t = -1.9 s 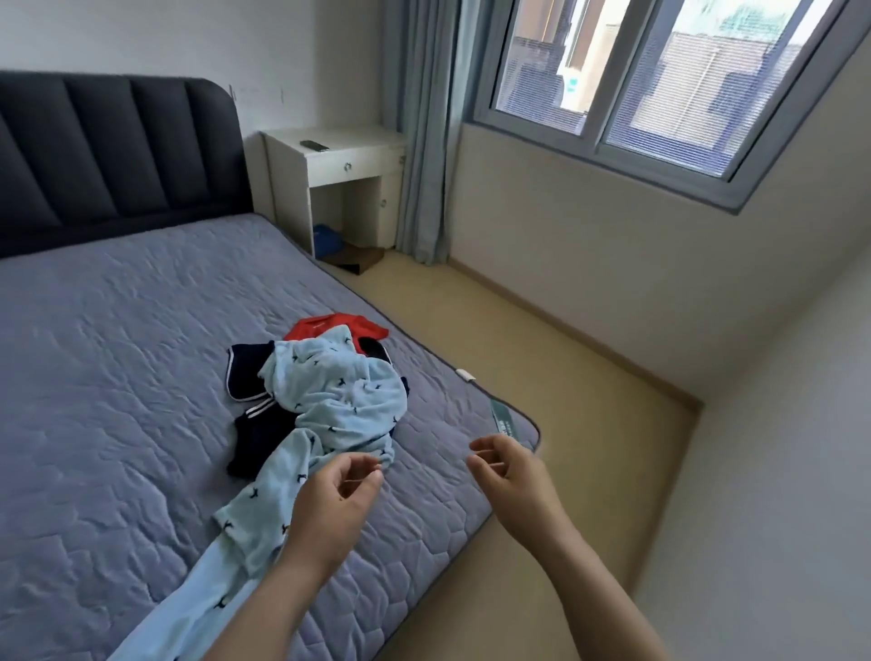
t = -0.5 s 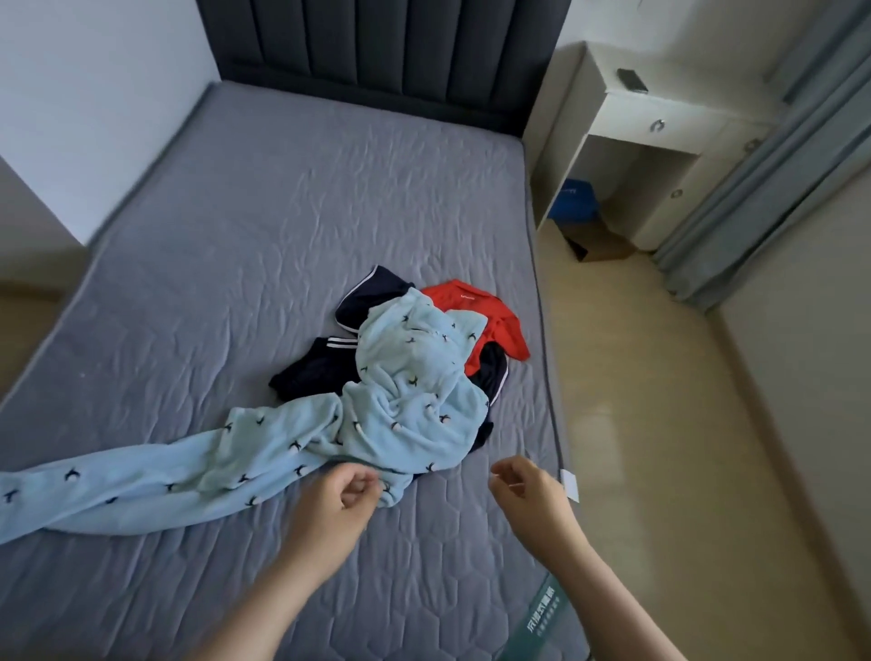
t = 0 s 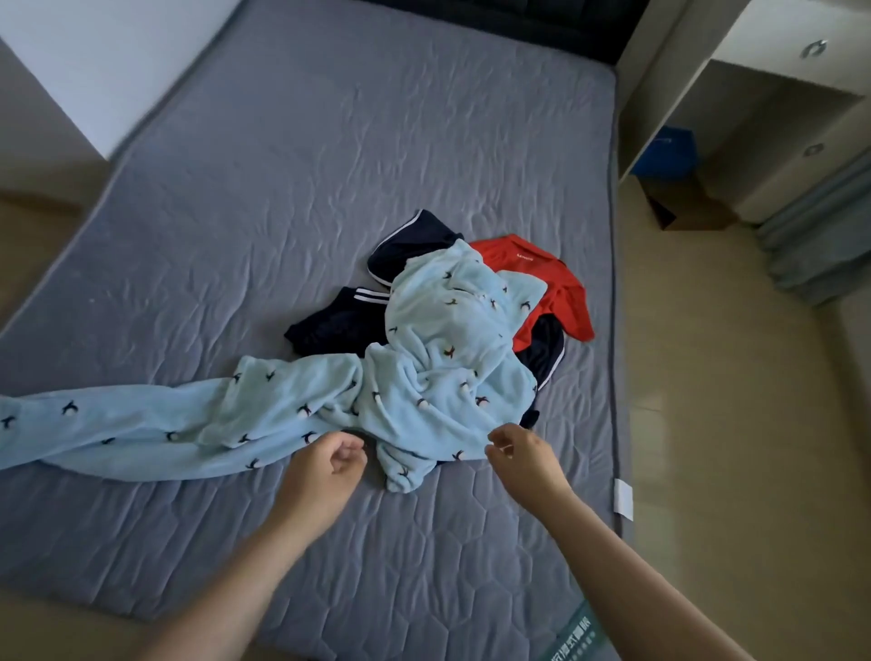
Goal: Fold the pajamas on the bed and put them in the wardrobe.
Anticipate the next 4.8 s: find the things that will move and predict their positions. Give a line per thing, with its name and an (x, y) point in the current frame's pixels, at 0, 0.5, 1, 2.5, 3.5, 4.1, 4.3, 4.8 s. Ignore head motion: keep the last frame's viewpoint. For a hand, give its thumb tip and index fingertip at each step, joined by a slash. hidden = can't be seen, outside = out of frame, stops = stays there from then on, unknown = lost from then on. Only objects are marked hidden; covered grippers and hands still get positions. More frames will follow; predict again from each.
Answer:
light blue fleece pajama top: (453, 348) (453, 348) (445, 358) (465, 378) (514, 344) (608, 302) (640, 308) (510, 347)
left hand: (362, 451)/(365, 447) (369, 445)/(370, 440) (372, 446)/(375, 440) (391, 290)/(383, 281) unknown
right hand: (488, 444)/(489, 434) (451, 412)/(467, 391) (455, 428)/(456, 436) (585, 356)/(597, 377) unknown

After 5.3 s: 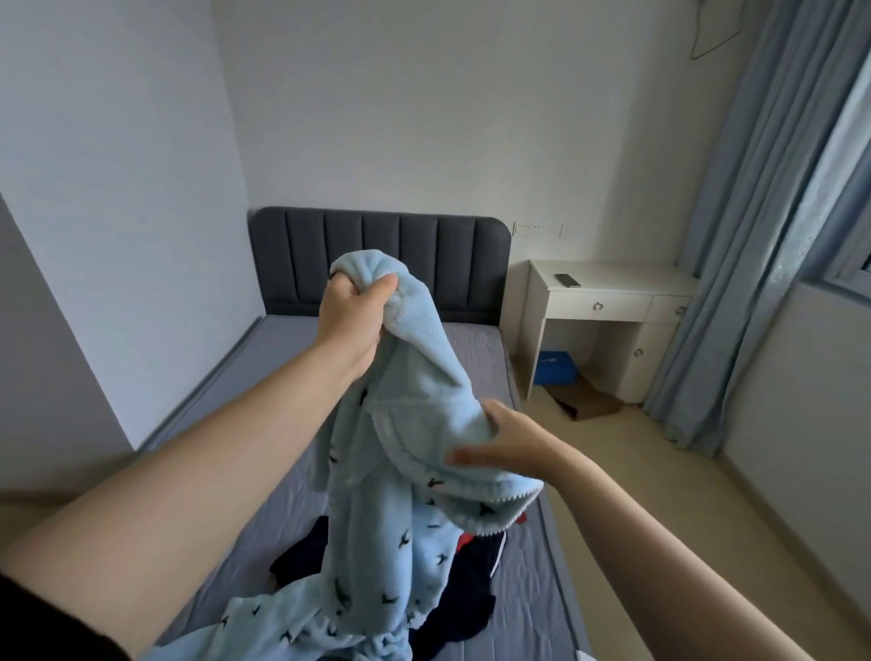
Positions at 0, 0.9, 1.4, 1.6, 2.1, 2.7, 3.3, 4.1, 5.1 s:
light blue fleece pajama top: (397, 457) (480, 489) (444, 477) (432, 454) (384, 458) (414, 496) (405, 456) (327, 477) (507, 509)
left hand: (390, 278)/(389, 277) (448, 374)/(436, 394) (473, 292)/(486, 306) (447, 250)/(475, 267) (370, 248)/(398, 250) (354, 359)/(344, 381) (397, 284)/(421, 307) (256, 264)/(280, 280) (382, 349)/(387, 375)
right hand: (445, 457)/(461, 420) (477, 316)/(474, 309) (505, 447)/(525, 442) (463, 455)/(467, 451) (420, 429)/(422, 438) (500, 339)/(493, 350) (443, 382)/(439, 373) (371, 364)/(368, 378) (550, 332)/(577, 367)

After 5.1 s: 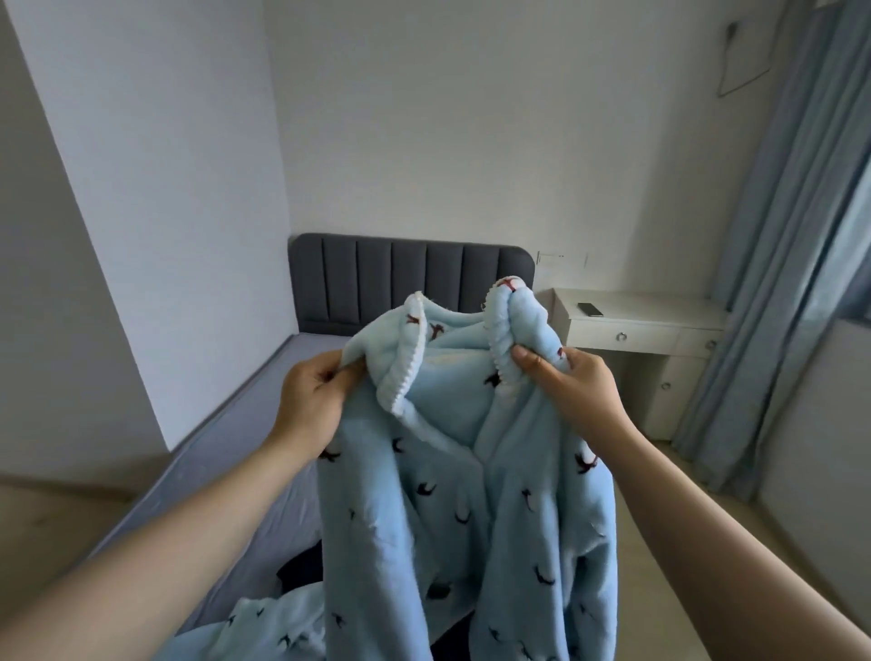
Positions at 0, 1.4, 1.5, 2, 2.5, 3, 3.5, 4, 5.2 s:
light blue fleece pajama top: (470, 511) outside outside (419, 615) outside outside outside outside outside
left hand: (364, 358)/(366, 381) (191, 517)/(205, 537) (227, 505)/(239, 517) (371, 475)/(360, 486) (377, 621)/(376, 618) outside outside outside outside
right hand: (513, 350)/(545, 385) (428, 622)/(496, 585) (435, 593)/(502, 568) (457, 495)/(478, 498) (454, 629)/(469, 612) outside outside outside outside

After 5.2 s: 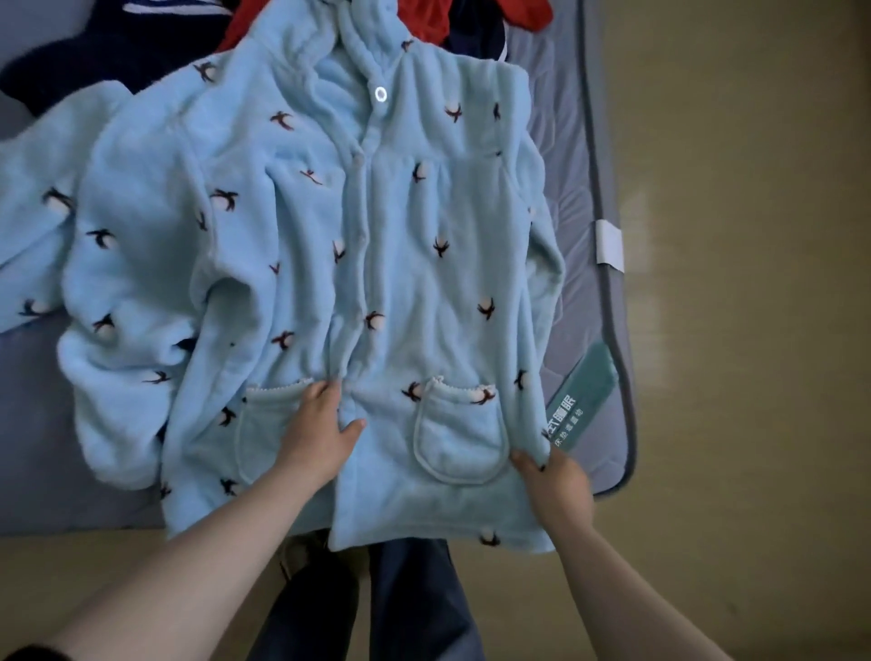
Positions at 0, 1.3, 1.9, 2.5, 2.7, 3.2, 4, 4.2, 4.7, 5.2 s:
light blue fleece pajama top: (357, 279) (379, 240) (381, 249) (421, 230) (395, 250) (431, 222) (513, 105) (437, 118) (323, 237) (300, 239)
left hand: (362, 415)/(338, 376) (464, 248)/(448, 219) (509, 212)/(496, 187) (545, 236)/(525, 213) (548, 237)/(523, 208) (536, 220)/(503, 177) (524, 186)/(509, 169) (444, 179)/(430, 168) (235, 231)/(227, 220) (209, 216)/(148, 176)
right hand: (517, 449)/(528, 459) (653, 230)/(653, 219) (613, 191)/(627, 203) (677, 201)/(708, 183) (641, 204)/(656, 202) (660, 193)/(642, 197) (779, 77)/(781, 72) (640, 33)/(636, 37) (356, 199)/(389, 166) (305, 162)/(296, 134)

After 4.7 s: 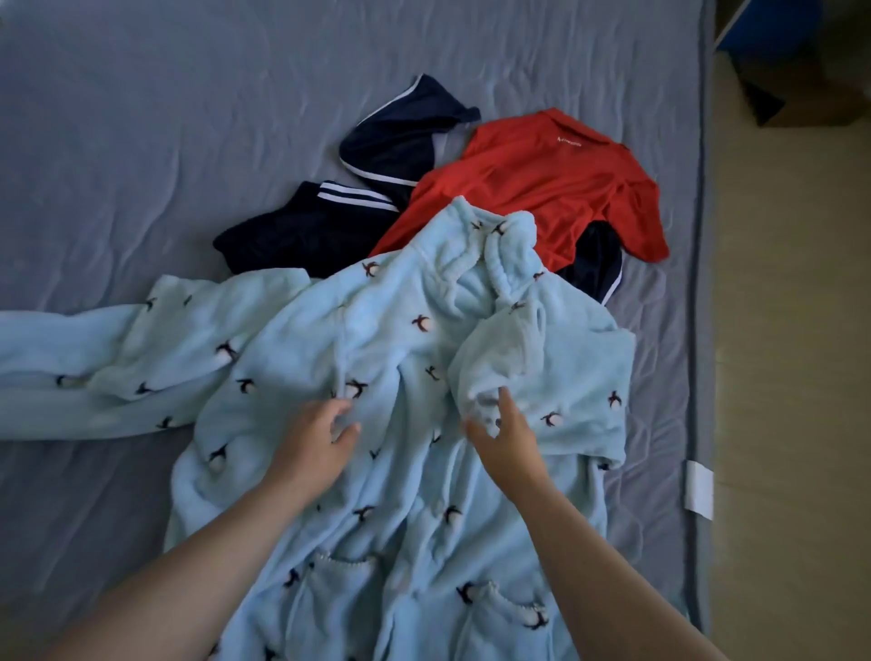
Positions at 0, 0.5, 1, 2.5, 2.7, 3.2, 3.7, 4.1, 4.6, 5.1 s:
light blue fleece pajama top: (433, 457) (413, 459) (416, 449) (427, 441) (427, 441) (401, 453) (396, 457) (379, 481) (369, 479) (379, 450)
left hand: (356, 425)/(350, 405) (337, 401)/(300, 355) (285, 385)/(250, 382) (283, 514)/(276, 494) (285, 540)/(275, 533) (232, 557)/(225, 572) (244, 622)/(232, 620) outside (189, 608)/(177, 591) (175, 420)/(170, 419)
right hand: (465, 414)/(499, 380) (432, 377)/(429, 347) (369, 311)/(351, 270) (335, 459)/(334, 453) (324, 498)/(326, 494) (320, 518)/(319, 504) (303, 604)/(309, 557) (269, 660)/(277, 622) (263, 515)/(265, 505) (175, 326)/(182, 283)

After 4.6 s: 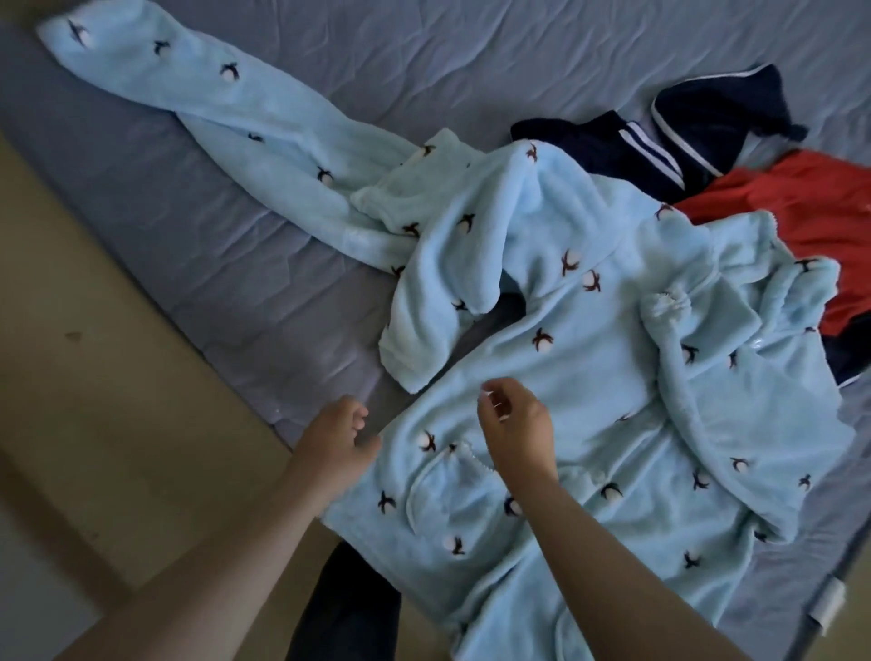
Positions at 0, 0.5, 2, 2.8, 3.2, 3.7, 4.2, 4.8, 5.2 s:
light blue fleece pajama top: (619, 423) (637, 402) (676, 389) (651, 417) (651, 426) (652, 437) (682, 441) (680, 441) (714, 442)
left hand: (377, 431)/(365, 411) (429, 264)/(410, 260) (747, 139)/(729, 177) (620, 271)/(624, 261) (707, 299)/(717, 265) (718, 312)/(703, 298) (716, 317)/(687, 296) (659, 267)/(615, 256) (665, 286)/(645, 255)
right hand: (485, 394)/(483, 386) (517, 180)/(542, 143) (749, 292)/(736, 291) (744, 362)/(744, 384) outside (815, 452)/(802, 471) (813, 510)/(818, 530) (840, 484)/(831, 495) (870, 478)/(855, 485)

